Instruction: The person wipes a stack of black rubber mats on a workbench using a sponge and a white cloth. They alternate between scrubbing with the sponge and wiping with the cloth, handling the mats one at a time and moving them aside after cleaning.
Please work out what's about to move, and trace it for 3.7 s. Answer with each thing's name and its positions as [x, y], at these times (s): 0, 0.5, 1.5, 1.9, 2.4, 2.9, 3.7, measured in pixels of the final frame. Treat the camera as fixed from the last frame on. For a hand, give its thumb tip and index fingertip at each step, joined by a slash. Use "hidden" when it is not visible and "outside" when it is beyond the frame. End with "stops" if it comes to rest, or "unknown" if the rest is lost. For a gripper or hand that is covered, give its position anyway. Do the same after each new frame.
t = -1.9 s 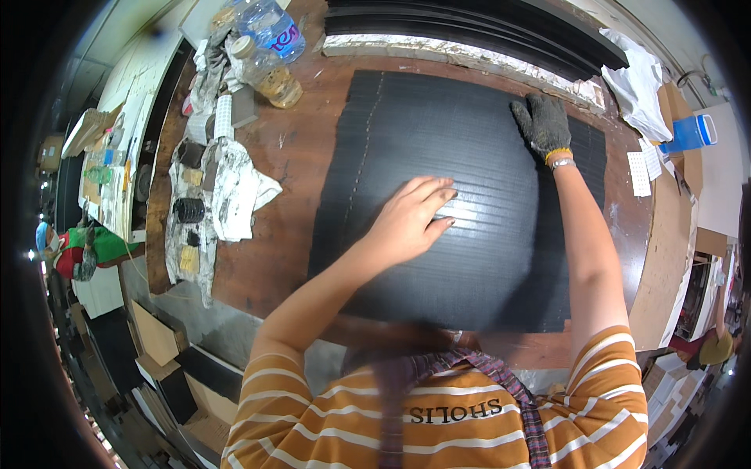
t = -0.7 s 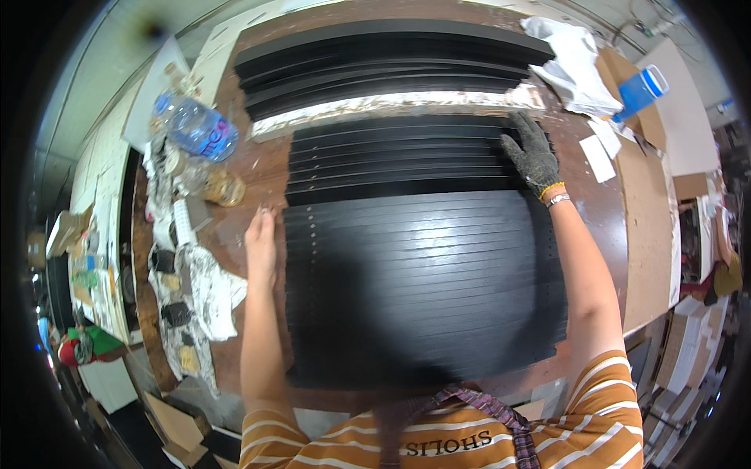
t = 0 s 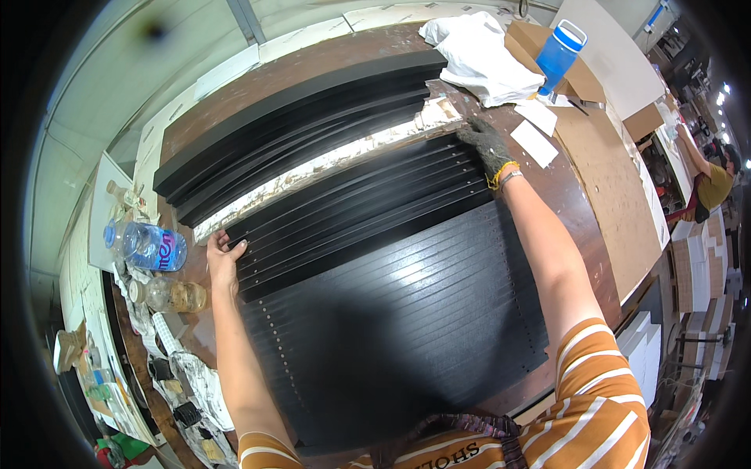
bunch of black slats: [385, 293] [385, 293] [391, 292] [378, 265] [373, 258] [379, 261] [375, 267]
left hand: [243, 241]/[224, 229] [224, 266]/[218, 261] [263, 314]/[251, 294] [256, 289]/[228, 268] [236, 275]/[228, 264] [251, 294]/[232, 277] [338, 368]/[314, 341]
right hand: [458, 131]/[466, 120] [483, 140]/[474, 134] [488, 205]/[492, 196] [478, 179]/[489, 156] [485, 179]/[477, 160] [493, 183]/[499, 167] [489, 283]/[504, 249]

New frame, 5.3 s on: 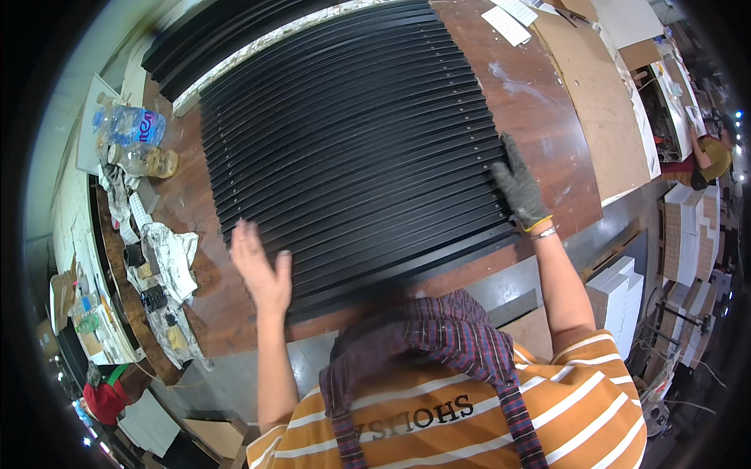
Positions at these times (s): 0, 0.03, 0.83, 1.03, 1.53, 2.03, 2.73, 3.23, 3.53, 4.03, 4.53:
bunch of black slats: [378, 229] [379, 228] [362, 241] [364, 240] [366, 234] [367, 234] [369, 232] [358, 241] stops
yellow sponge with black face: [175, 338] [175, 338] [175, 338] [175, 338] [175, 338] [175, 338] [175, 338] [175, 335] [177, 334] [218, 342] [301, 337]
stained white cloth: [171, 260] [171, 260] [171, 260] [171, 260] [171, 260] [171, 260] [171, 260] [171, 260] [171, 260] [171, 260] [175, 243]
left hand: [277, 257]/[247, 232] [263, 255]/[232, 233] [247, 321]/[239, 305] [246, 311]/[248, 293] [256, 297]/[249, 284] [255, 295]/[253, 293] [256, 293]/[252, 291] [185, 330]/[178, 332] [183, 332]/[174, 337] [233, 325]/[249, 327] [174, 239]/[167, 234]
right hand: [497, 170]/[506, 141] [502, 164]/[506, 137] [520, 209]/[528, 187] [520, 198]/[527, 177] [514, 184]/[521, 165] [512, 184]/[518, 166] [509, 185]/[516, 166] [532, 200]/[547, 180] [339, 292]/[331, 269] [249, 342]/[236, 328] [320, 335]/[317, 305]

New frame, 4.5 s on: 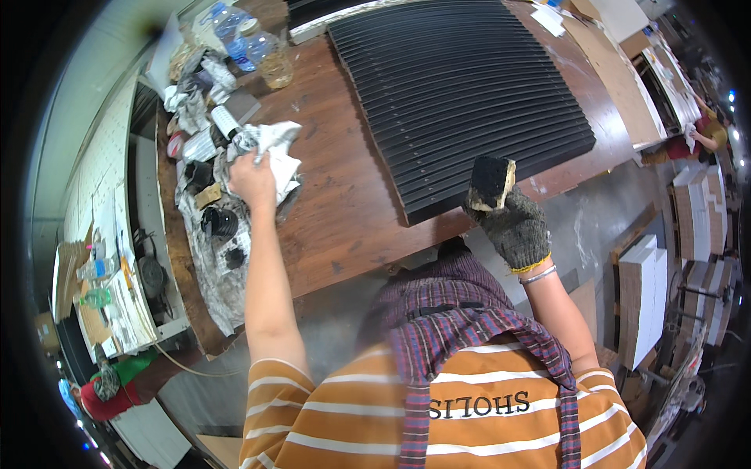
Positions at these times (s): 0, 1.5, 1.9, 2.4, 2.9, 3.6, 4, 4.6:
yellow sponge with black face: [490, 183] [457, 167] [457, 163] [477, 157] [544, 140] [410, 216] [560, 147] [512, 150]
stained white cloth: [270, 155] [374, 260] stops
left hand: [267, 153]/[255, 150] [397, 239]/[388, 240] [398, 238]/[388, 238] [407, 230]/[392, 229] [404, 229]/[389, 230] [400, 229]/[386, 230] [395, 232]/[381, 229] [381, 236]/[370, 237]
right hand: [491, 200]/[482, 176] [455, 181]/[456, 162] [456, 177]/[456, 160] [465, 171]/[469, 149] [539, 147]/[539, 132] [423, 227]/[414, 207] [558, 157]/[559, 142] [507, 167]/[506, 154]

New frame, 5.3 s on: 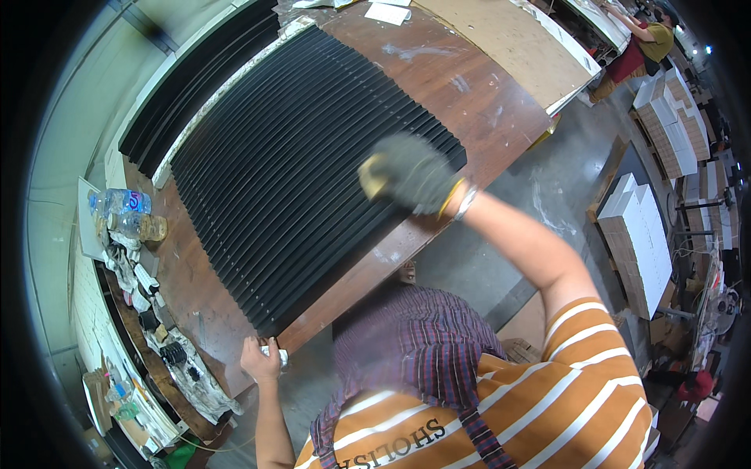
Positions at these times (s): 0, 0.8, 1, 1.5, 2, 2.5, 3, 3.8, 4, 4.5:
yellow sponge with black face: [372, 177] [394, 138] [447, 97] [437, 101] [435, 138] [452, 145] [479, 131] [287, 250] [261, 274] [428, 100]
right hand: [386, 180]/[384, 171] [409, 140]/[405, 128] [441, 107]/[442, 99] [435, 116]/[434, 107] [456, 135]/[448, 125] [463, 145]/[456, 138] [477, 144]/[471, 131] [298, 258]/[295, 250] [278, 276]/[276, 268] [416, 114]/[424, 94]

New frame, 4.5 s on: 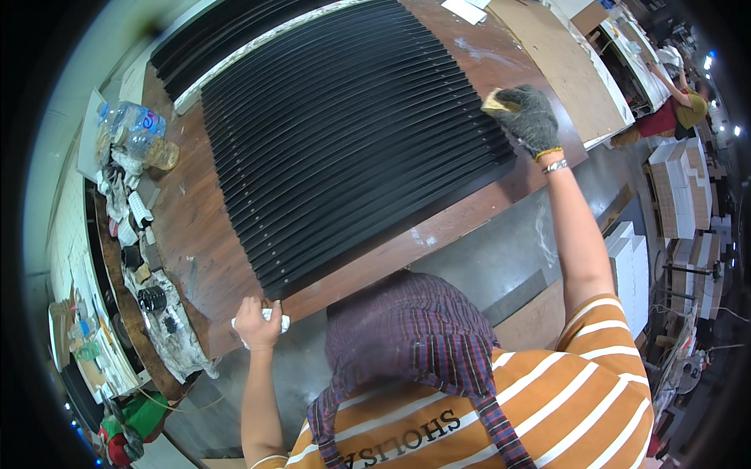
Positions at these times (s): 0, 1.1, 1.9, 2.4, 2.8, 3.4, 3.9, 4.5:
yellow sponge with black face: [496, 103] [320, 228] [329, 137] [387, 120] [453, 119] [399, 126] [264, 155] [376, 113]
stained white cloth: [265, 322] [222, 299] stops
left hand: [275, 302]/[263, 305] [306, 249]/[304, 198] [337, 141]/[343, 122] [398, 123]/[404, 106] [446, 129]/[454, 113] [386, 138]/[400, 119] [257, 166]/[273, 148] [358, 119]/[380, 107]
right hand: [483, 113]/[493, 97] [336, 239]/[326, 219] [488, 187]/[497, 145] [486, 182]/[496, 144] stops

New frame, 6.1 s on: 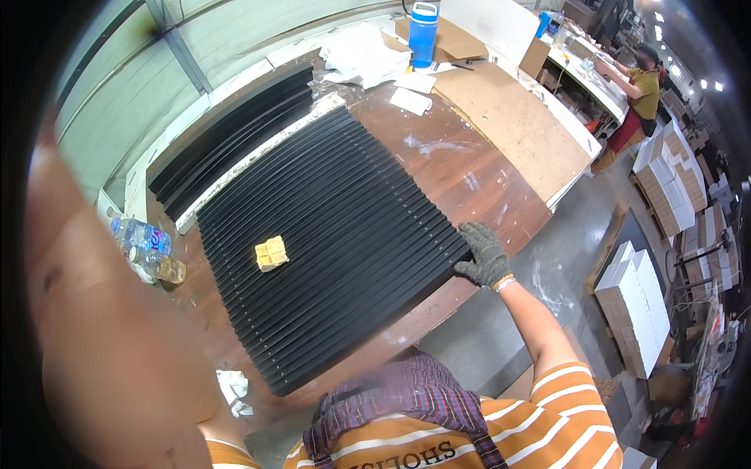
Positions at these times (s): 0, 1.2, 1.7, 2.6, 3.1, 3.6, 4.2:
yellow sponge with black face: [271, 253] [271, 253] [274, 253] [240, 318] [358, 272] [312, 269] [371, 223]
right hand: [454, 268]/[462, 231] [459, 271]/[465, 233] [456, 274]/[462, 236] [455, 273]/[460, 233] [456, 270]/[461, 233] [456, 266]/[463, 230] [468, 243]/[467, 234]

